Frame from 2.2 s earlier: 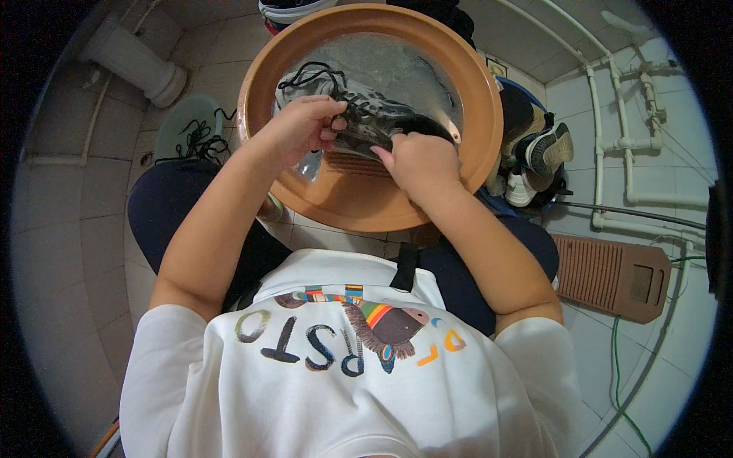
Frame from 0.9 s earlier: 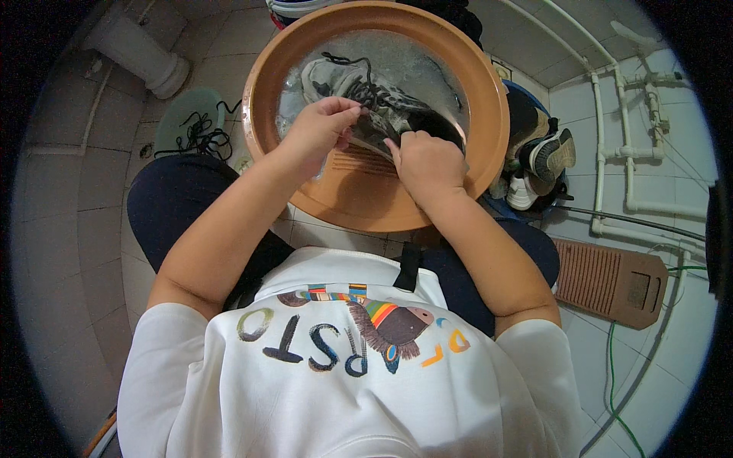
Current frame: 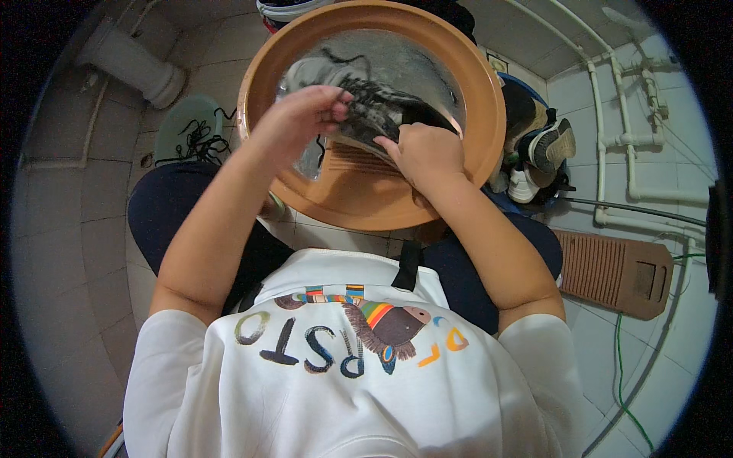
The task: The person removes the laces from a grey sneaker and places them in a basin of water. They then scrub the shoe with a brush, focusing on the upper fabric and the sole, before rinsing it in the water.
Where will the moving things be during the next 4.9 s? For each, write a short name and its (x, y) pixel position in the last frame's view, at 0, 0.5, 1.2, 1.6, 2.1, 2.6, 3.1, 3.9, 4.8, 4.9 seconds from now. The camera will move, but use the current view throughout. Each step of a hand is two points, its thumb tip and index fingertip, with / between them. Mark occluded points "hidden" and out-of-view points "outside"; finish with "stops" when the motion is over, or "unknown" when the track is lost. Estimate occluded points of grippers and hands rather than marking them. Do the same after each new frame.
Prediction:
grey sneaker: (373, 114) (381, 118) (378, 129) (385, 127) (377, 129) (378, 131) (381, 120) (376, 139) (356, 122) (361, 112)
black shoelace: (355, 89) (354, 98) (362, 104) (367, 101) (366, 104) (363, 115) (373, 99) (373, 111) (338, 99) (343, 98)
left hand: (335, 94)/(345, 100) (330, 92)/(340, 98) (358, 134)/(346, 124) (327, 98)/(318, 111) (355, 139)/(350, 115) (356, 143)/(345, 143) (356, 123)/(329, 109) (370, 127)/(377, 101) (325, 120)/(324, 109) (327, 118)/(331, 106)
right hand: (378, 144)/(410, 147) (392, 138)/(421, 145) (374, 156)/(402, 156) (394, 135)/(419, 141) (379, 155)/(402, 154) (384, 148)/(405, 148) (372, 163)/(397, 155) (401, 126)/(405, 124) (374, 128)/(376, 125) (367, 132)/(372, 129)

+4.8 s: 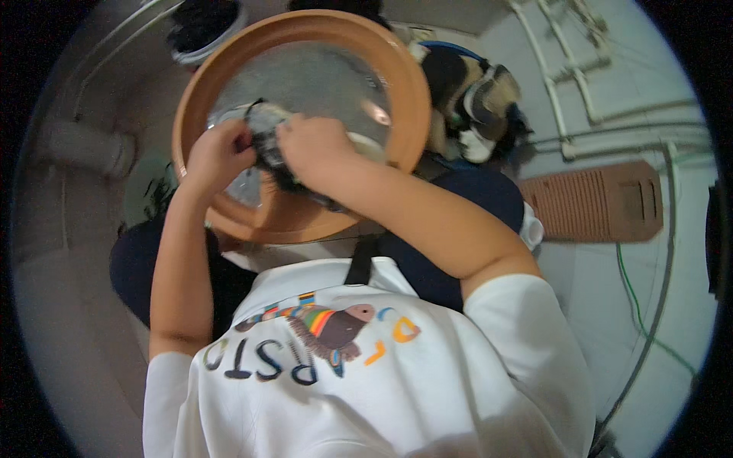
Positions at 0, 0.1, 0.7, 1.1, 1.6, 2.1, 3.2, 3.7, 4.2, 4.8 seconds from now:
grey sneaker: (275, 143) (276, 133) (308, 138) (291, 133) (304, 131) (305, 128) (299, 126) (301, 126) (304, 129) (291, 124)
black shoelace: (252, 128) (255, 126) (251, 134) (258, 130) (272, 128) (279, 124) (265, 151) (262, 152) (271, 153) (285, 152)
left hand: (247, 152)/(242, 142) (247, 149)/(247, 138) (240, 145)/(248, 128) (272, 166)/(269, 163) (261, 141)/(257, 158) (279, 148)/(278, 159) (250, 134)/(237, 137) (258, 135)/(259, 146) (261, 170)/(254, 169) (280, 140)/(274, 138)
right hand: (291, 143)/(295, 139) (287, 149)/(292, 144) (274, 169)/(276, 162) (291, 159)/(290, 149) (324, 132)/(311, 106) (324, 138)/(312, 114) (325, 147)/(306, 115) (325, 146)/(309, 112) (332, 139)/(312, 107) (327, 149)/(294, 119)

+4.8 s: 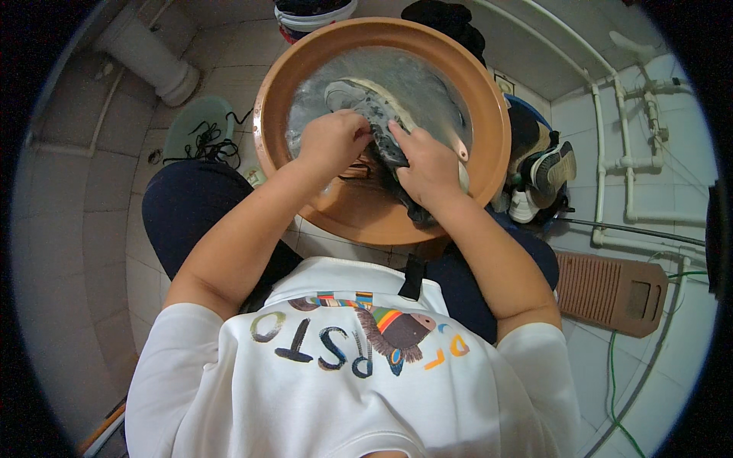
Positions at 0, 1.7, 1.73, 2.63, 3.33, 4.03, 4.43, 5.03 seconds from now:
black shoelace: (366, 151) (349, 160) (348, 160) (352, 147) (339, 142) (339, 124) (350, 139) (344, 142)
left hand: (367, 138)/(362, 133) (367, 142)/(352, 154) (366, 143)/(352, 155) (355, 126)/(349, 139) (326, 83)/(331, 100) (321, 83)/(323, 96) (364, 146)/(339, 132) (347, 116)/(339, 124)

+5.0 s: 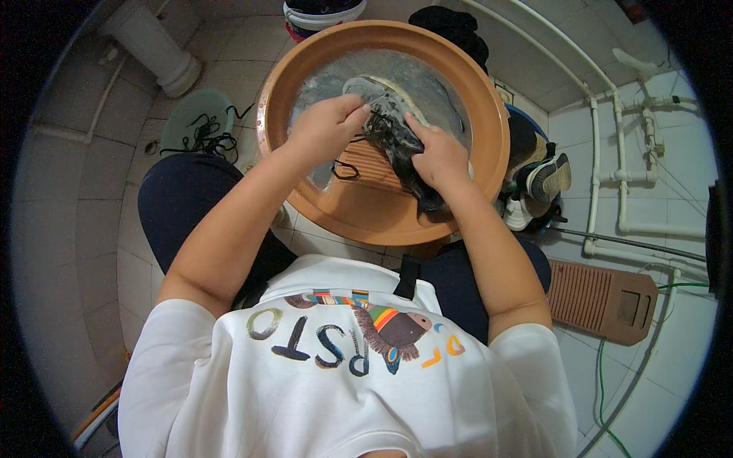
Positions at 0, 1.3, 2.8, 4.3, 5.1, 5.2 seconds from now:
grey sneaker: (396, 129) (393, 130) (387, 107) (397, 122) stops
black shoelace: (360, 137) (359, 143) (371, 122) (372, 134) (374, 120) (374, 123)
left hand: (366, 112)/(356, 119) (370, 120)/(360, 132) (369, 123)/(361, 118) (373, 127)/(369, 123) (377, 129)/(371, 133) (371, 113)/(366, 119)
right hand: (423, 156)/(408, 117) (416, 156)/(402, 120) (401, 158)/(397, 124) (390, 149)/(398, 138) (392, 149)/(404, 143) (393, 148)/(404, 141)

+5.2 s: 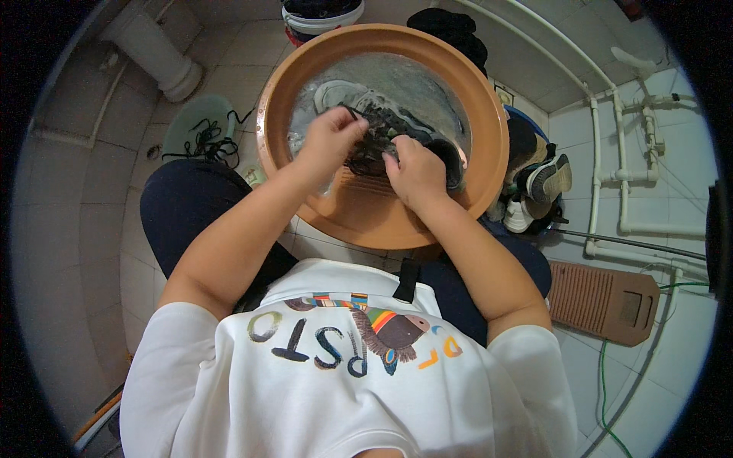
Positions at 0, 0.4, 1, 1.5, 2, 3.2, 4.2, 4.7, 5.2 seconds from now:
black shoelace: (366, 131) (365, 128) (364, 131) (365, 125) (378, 139) (363, 148) (357, 149) (363, 151) (368, 143)
left hand: (363, 122)/(358, 127) (365, 129)/(353, 132) (337, 94)/(341, 104) (371, 138)/(351, 132) (369, 159)/(353, 160) (363, 132)/(355, 138) (357, 115)/(350, 129) (358, 116)/(356, 120) (366, 136)/(361, 128)
right hand: (386, 155)/(398, 148) (388, 153)/(398, 144) (390, 153)/(400, 142) (389, 156)/(401, 150) (402, 147)/(414, 140) (403, 153)/(413, 119) (379, 165)/(395, 165) (386, 155)/(402, 162) (383, 155)/(403, 164)

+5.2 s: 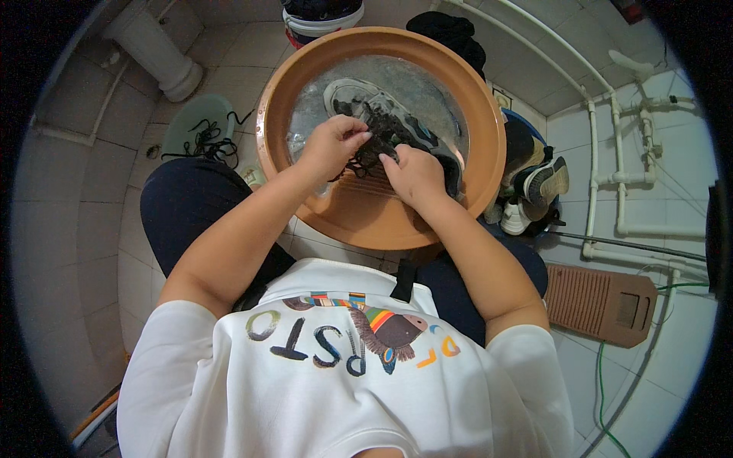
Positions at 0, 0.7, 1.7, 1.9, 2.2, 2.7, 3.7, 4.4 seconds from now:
black shoelace: (369, 144) (370, 139) (368, 131) (370, 139) (368, 142) (358, 123) (393, 134) (374, 144)
left hand: (367, 137)/(362, 129) (372, 135)/(366, 137) (366, 152)/(354, 147) (367, 147)/(354, 145) (360, 117)/(361, 123) (327, 95)/(325, 102) (380, 164)/(373, 169) (380, 130)/(365, 126)
right hand: (383, 157)/(403, 166) (388, 158)/(407, 166) (388, 160)/(407, 167) (387, 162)/(406, 170) (391, 156)/(408, 162) (392, 154)/(408, 160) (391, 154)/(405, 159) (379, 178)/(391, 179)

